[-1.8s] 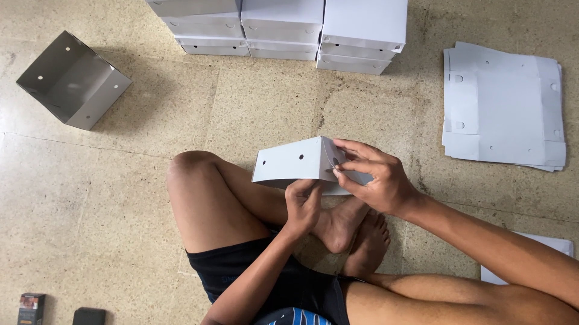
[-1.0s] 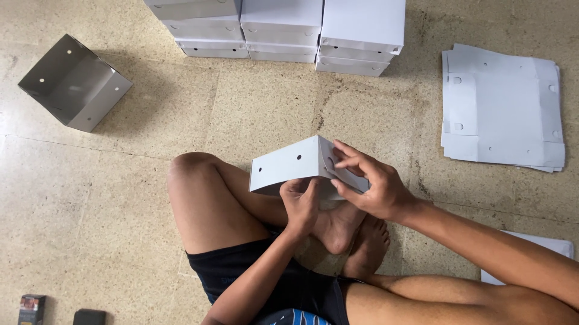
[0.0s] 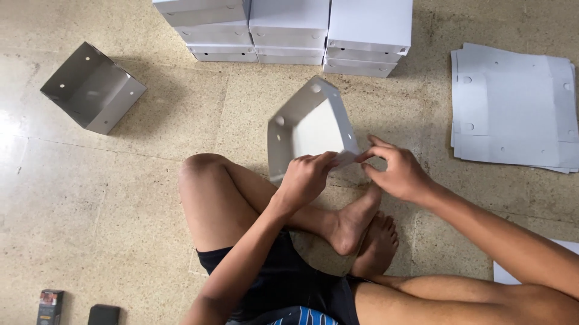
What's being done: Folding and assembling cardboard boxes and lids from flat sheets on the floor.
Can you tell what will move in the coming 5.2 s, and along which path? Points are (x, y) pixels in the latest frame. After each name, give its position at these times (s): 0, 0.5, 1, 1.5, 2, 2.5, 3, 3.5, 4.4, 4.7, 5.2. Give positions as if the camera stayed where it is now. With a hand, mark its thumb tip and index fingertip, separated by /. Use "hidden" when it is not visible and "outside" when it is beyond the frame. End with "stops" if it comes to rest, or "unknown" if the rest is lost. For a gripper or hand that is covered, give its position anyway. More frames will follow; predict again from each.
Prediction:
deep white cardboard box with holes: (310, 128) (302, 137) (313, 136) (294, 119) (312, 131) (310, 124) (311, 127) (311, 121) (239, 102) (233, 130) (233, 130)
left hand: (334, 162)/(334, 158) (305, 186)/(304, 148) (282, 171)/(280, 156) (279, 145)/(250, 132) (290, 172)/(277, 141) (285, 152)/(260, 133) (297, 164)/(277, 147) (296, 166)/(289, 138) (248, 149)/(249, 128) (334, 179)/(346, 156) (445, 252)/(476, 252)
right hand: (364, 172)/(359, 162) (336, 197)/(356, 160) (324, 177)/(340, 161) (326, 202)/(321, 183) (332, 176)/(342, 164) (333, 177)/(341, 165) (330, 176)/(348, 159) (332, 177)/(338, 162) (349, 174)/(353, 158) (382, 174)/(381, 163) (491, 283)/(538, 286)

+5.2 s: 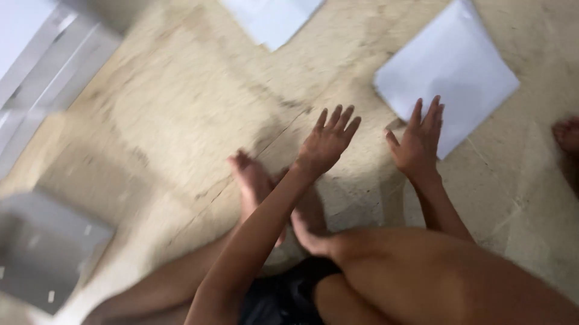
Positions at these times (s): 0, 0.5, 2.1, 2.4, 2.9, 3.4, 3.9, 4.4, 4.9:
white cardboard lid sheet: (447, 77) (461, 83) (449, 49) (200, 146) (164, 174) (128, 189) (128, 180) stops
left hand: (337, 139)/(358, 119) (385, 109)/(402, 103) (313, 151)/(293, 119) (214, 229)/(183, 226) (206, 229)/(202, 226) (198, 219)/(191, 222) (191, 210)/(184, 209) stops
right hand: (387, 132)/(421, 101) (419, 131)/(423, 117) (445, 142)/(446, 133) (257, 168)/(266, 165) (219, 156)/(220, 148) (194, 202)/(190, 184) (214, 196)/(205, 174) (207, 193)/(207, 188) (202, 192)/(201, 185)

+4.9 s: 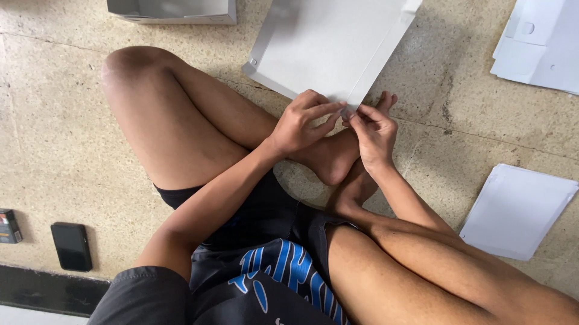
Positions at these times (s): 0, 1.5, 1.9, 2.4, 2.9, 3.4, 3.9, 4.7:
white cardboard lid sheet: (333, 42) (346, 65) (345, 51) (355, 44) (354, 39) (350, 42) (347, 44) (370, 50)
left hand: (338, 117)/(342, 109) (284, 97)/(290, 89) (283, 78)/(286, 68) (309, 99)/(289, 54) (302, 81)/(296, 70) (313, 86)/(285, 57) (313, 84)/(288, 62) (336, 121)/(341, 112)
right hand: (347, 112)/(350, 107) (407, 130)/(411, 104) (404, 101)/(402, 87) (401, 97)/(406, 85) (380, 104)/(397, 83) (372, 97)/(406, 76) (369, 96)/(389, 75) (377, 88)/(409, 64)

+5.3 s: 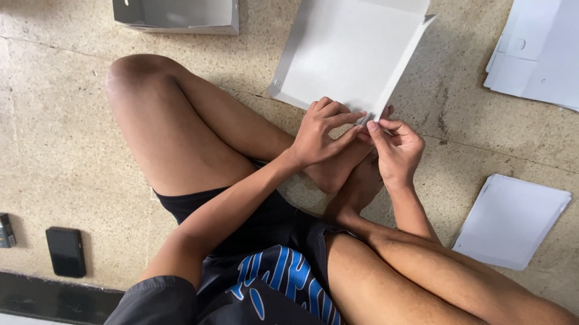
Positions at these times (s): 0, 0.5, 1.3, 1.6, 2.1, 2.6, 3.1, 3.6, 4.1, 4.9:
white cardboard lid sheet: (351, 52) (344, 54) (340, 58) (336, 56) (348, 92) (341, 84) (340, 85) (338, 88) (339, 105) (336, 131)
left hand: (361, 129)/(363, 117) (358, 131)/(360, 122) (358, 129)/(363, 125) (357, 127)/(361, 124) (352, 165)/(350, 164) (409, 94)/(410, 88) (402, 101)/(405, 89) (402, 96)/(408, 96) (400, 101)/(400, 95) (346, 201)/(345, 193)
right hand: (379, 124)/(380, 125) (368, 126)/(368, 125) (367, 128)/(370, 129) (364, 129)/(366, 125) (402, 103)/(412, 88) (410, 106)/(419, 95) (414, 100)/(416, 100) (411, 102)/(414, 98) (401, 116)/(412, 98) (382, 121)/(405, 97)

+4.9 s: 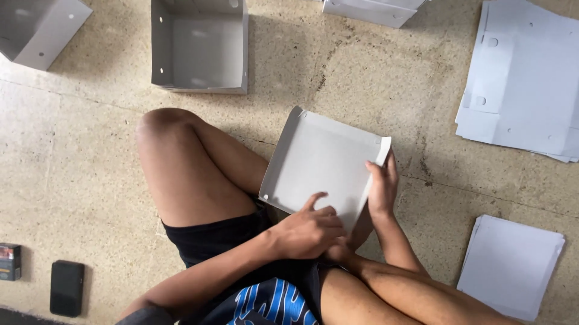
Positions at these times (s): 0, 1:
white cardboard lid sheet: (326, 170) (310, 192)
left hand: (334, 232)/(334, 226) (282, 125)/(286, 116)
right hand: (366, 162)/(386, 142) (370, 161)/(363, 148)

